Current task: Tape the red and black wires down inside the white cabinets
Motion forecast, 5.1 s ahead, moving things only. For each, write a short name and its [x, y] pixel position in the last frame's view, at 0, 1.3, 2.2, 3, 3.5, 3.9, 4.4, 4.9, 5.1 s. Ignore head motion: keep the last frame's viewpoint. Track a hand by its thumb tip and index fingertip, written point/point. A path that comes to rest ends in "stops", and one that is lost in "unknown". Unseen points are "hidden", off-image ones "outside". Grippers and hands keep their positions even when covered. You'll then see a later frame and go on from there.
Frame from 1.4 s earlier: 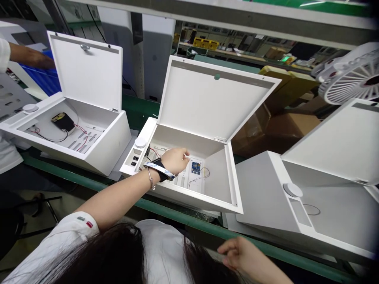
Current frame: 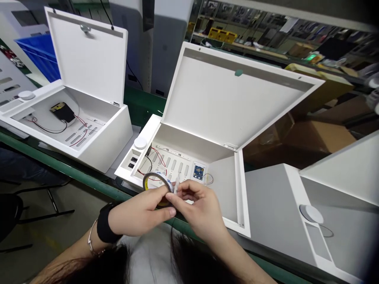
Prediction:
roll of double-sided tape with blue-printed white backing: [158, 185] [132, 152] stops
left hand: [173, 205]/[175, 206] [136, 164]/[143, 164] stops
right hand: [168, 193]/[174, 195] [169, 174]/[168, 175] [171, 174]/[169, 174] [169, 175]/[168, 176] [169, 174]/[167, 175] [170, 176]/[167, 177] [170, 172]/[168, 175] stops

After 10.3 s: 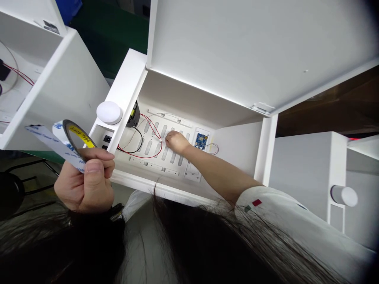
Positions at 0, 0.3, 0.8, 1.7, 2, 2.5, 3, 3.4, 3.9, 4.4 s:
right hand: [167, 140]/[168, 143] [168, 141]/[168, 144] [167, 142]/[167, 143] [177, 134]/[175, 134] [177, 132]/[174, 131] [185, 145]/[182, 145] [183, 147]/[183, 148] [183, 146]/[184, 147] [186, 142]/[184, 143] [174, 139]/[174, 139]

